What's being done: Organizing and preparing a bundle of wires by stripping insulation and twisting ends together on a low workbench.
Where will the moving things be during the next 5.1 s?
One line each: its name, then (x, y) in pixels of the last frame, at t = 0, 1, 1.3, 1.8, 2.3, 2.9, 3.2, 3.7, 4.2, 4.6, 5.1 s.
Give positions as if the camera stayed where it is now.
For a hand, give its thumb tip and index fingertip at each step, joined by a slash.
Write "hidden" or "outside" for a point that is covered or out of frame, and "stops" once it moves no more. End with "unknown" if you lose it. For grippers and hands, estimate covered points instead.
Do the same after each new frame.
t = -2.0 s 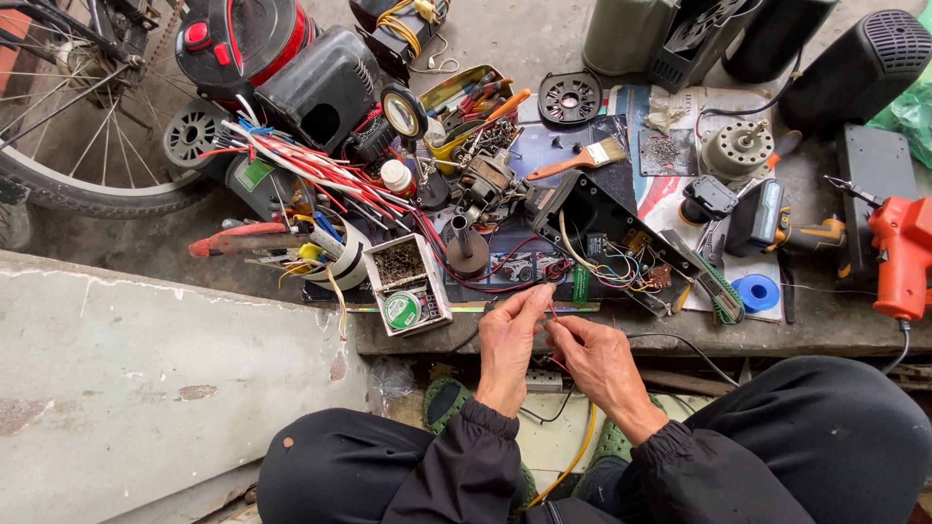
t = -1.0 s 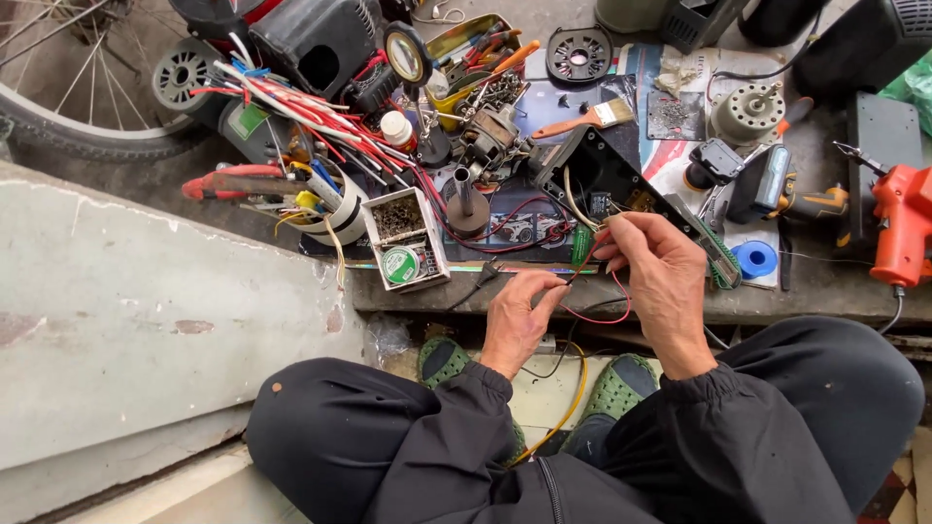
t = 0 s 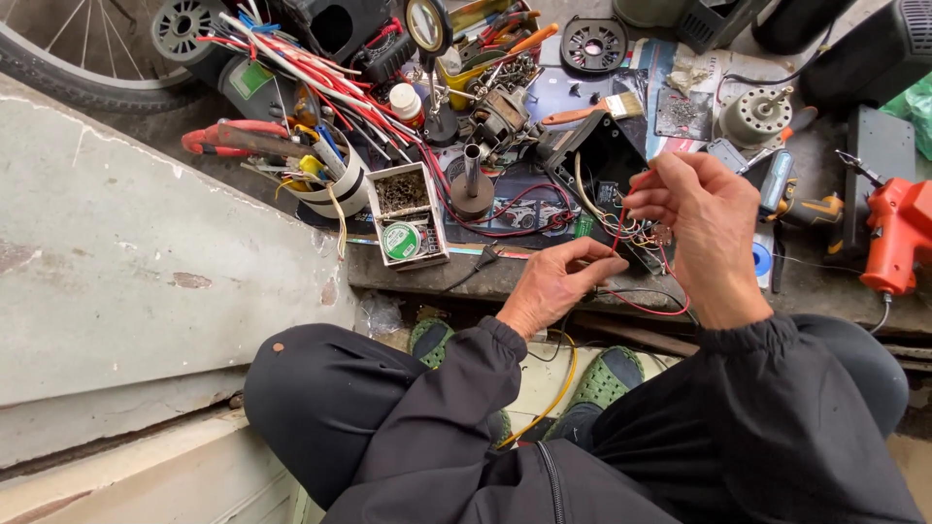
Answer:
black cable with red wire leads: (613, 253) (601, 253) (605, 254) (601, 259) (597, 260) (598, 260) (600, 260) (602, 260) (598, 268) (590, 272) (590, 276)
left hand: (617, 271)/(616, 268) (603, 249)/(611, 255) (605, 254)/(614, 259) (607, 249)/(613, 252) (610, 253)/(605, 258) (606, 255)/(605, 259) (604, 259)/(606, 260) (605, 263)/(608, 262) (593, 285)/(593, 278) (590, 285)/(593, 280) (576, 284)/(588, 277)
right hand: (666, 160)/(658, 162) (653, 148)/(649, 153) (653, 150)/(650, 156) (644, 158)/(641, 163) (642, 159)/(639, 164) (649, 157)/(645, 163) (650, 157)/(647, 162) (652, 157)/(649, 161) (659, 177)/(653, 186) (597, 253)/(596, 257) (603, 250)/(607, 256)

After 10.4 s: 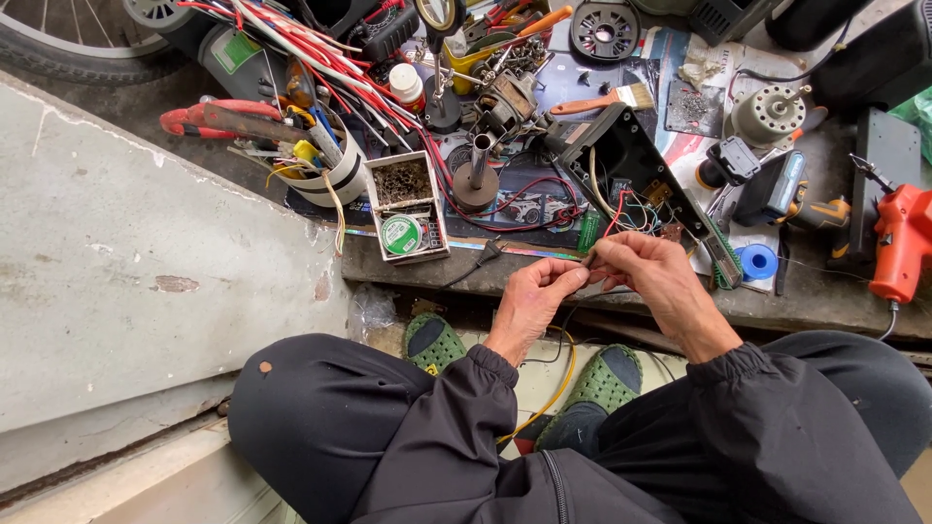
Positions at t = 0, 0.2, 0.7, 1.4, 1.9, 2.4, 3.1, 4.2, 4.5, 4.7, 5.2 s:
black cable with red wire leads: (587, 263) (589, 263) (589, 263) (587, 261) (591, 265) (591, 270) (574, 239) (591, 186) (571, 149) (568, 131) (530, 136)
green lighter: (588, 230) (588, 230) (588, 230) (588, 230) (588, 230) (588, 230) (588, 230) (878, 248) (655, 242) (649, 185) (611, 180)
left hand: (590, 275)/(586, 271) (590, 276)/(587, 272) (586, 274)/(584, 268) (581, 270)/(580, 267) (585, 280)/(585, 272) (584, 284)/(588, 280) (579, 263)/(569, 244) (585, 204)/(588, 192) (567, 156)/(579, 159) (564, 126)/(580, 140) (525, 134)/(537, 138)
right hand: (601, 244)/(596, 251) (609, 237)/(601, 242) (610, 237)/(601, 238) (603, 240)/(594, 243) (602, 246)/(598, 257) (862, 225)/(813, 205) (601, 278)/(609, 258) (853, 227)/(814, 201) (636, 227)/(617, 243) (647, 133)/(608, 138) (612, 137)/(570, 145)

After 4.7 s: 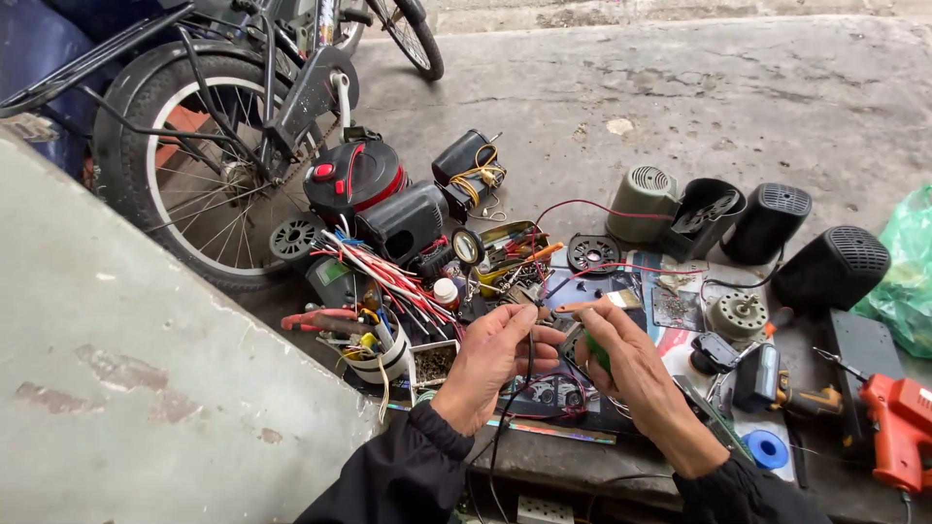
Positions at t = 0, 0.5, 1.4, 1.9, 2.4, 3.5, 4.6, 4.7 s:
black cable with red wire leads: (533, 313) (515, 311) (542, 373) (549, 381) (547, 385) stops
green lighter: (596, 351) (578, 342) (591, 381) (583, 379) (580, 382) (578, 389) (570, 396) (570, 396)
left hand: (528, 311)/(544, 318) (510, 311)/(522, 312) (540, 379)/(546, 361) (545, 391)/(553, 372) (545, 392)/(552, 373) (547, 387)/(552, 378) stops
right hand: (589, 315)/(567, 316) (576, 312)/(549, 316) (587, 347)/(572, 382) (587, 360)/(571, 368) (584, 361)/(570, 369) (577, 364)/(572, 385) stops

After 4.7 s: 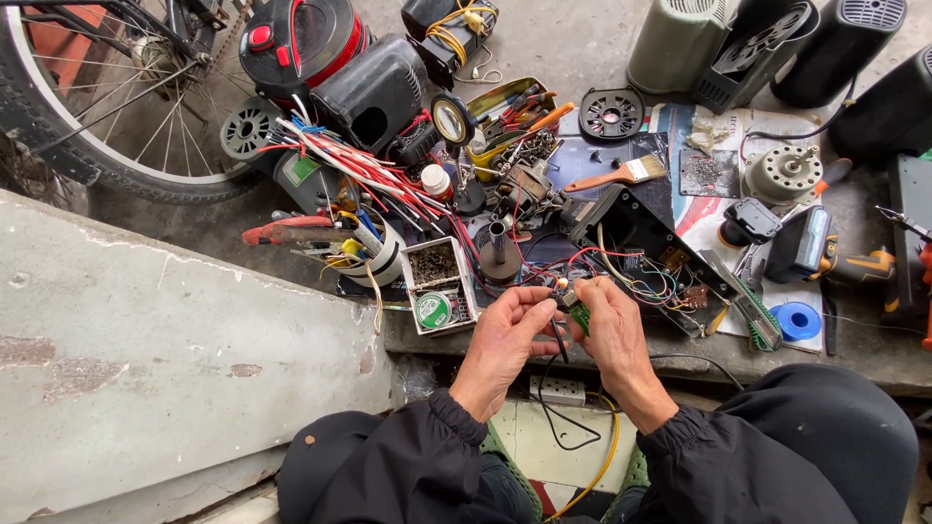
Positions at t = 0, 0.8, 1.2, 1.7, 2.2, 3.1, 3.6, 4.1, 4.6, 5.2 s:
black cable with red wire leads: (553, 306) (563, 310) (563, 309) (577, 306) (585, 304) (578, 308) (573, 315) (558, 344) (565, 343) (558, 337)
green lighter: (578, 313) (601, 309) (590, 329) (590, 332) (600, 331) (595, 331) (595, 330) (600, 324) (598, 330) (606, 336)
left hand: (550, 302)/(551, 296) (560, 310)/(558, 278) (559, 311)/(555, 280) (569, 310)/(565, 282) (576, 309)/(574, 284) (569, 310)/(567, 290) (566, 321)/(563, 299) (556, 348)/(553, 332) (563, 348)/(564, 337) (558, 344)/(559, 337)
right hand: (581, 280)/(574, 303) (616, 256)/(578, 270) (592, 283)/(568, 305) (592, 287)/(575, 298) (597, 291)/(582, 297) (594, 295)/(581, 305) (624, 280)/(576, 295) (597, 285)/(580, 289) (581, 296)/(581, 290) (602, 300)/(589, 305)

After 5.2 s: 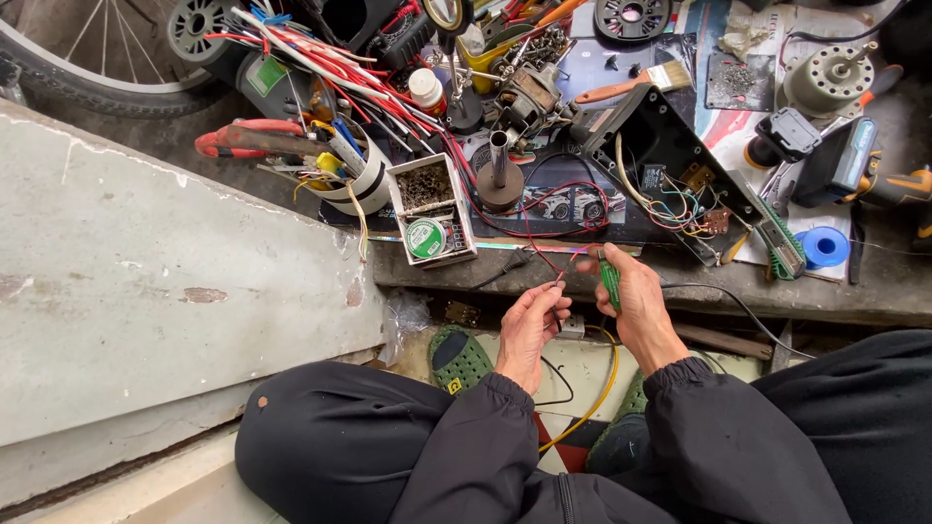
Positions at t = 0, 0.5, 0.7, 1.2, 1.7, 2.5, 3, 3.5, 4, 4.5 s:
black cable with red wire leads: (559, 284) (566, 289) (569, 289) (573, 292) (574, 294) (567, 294) (575, 295) (577, 295) stops
green lighter: (610, 282) (609, 300) (608, 299) (598, 298) (596, 297) (610, 287) (612, 291) (611, 295) (617, 302) (607, 314)
left hand: (559, 291)/(560, 285) (570, 296)/(566, 287) (572, 299)/(566, 289) (575, 302)/(570, 290) (576, 304)/(571, 293) (569, 297)/(571, 291) (570, 297)/(574, 287) (572, 293)/(578, 280) (576, 291)/(579, 264) (578, 292)/(577, 264)
right hand: (607, 245)/(594, 250) (604, 263)/(593, 282) (598, 265)/(594, 298) (592, 273)/(587, 287) (593, 270)/(590, 285) (598, 252)/(590, 252) (590, 254)/(596, 262) (604, 253)/(594, 268) (622, 258)/(601, 283) (606, 282)/(601, 303)

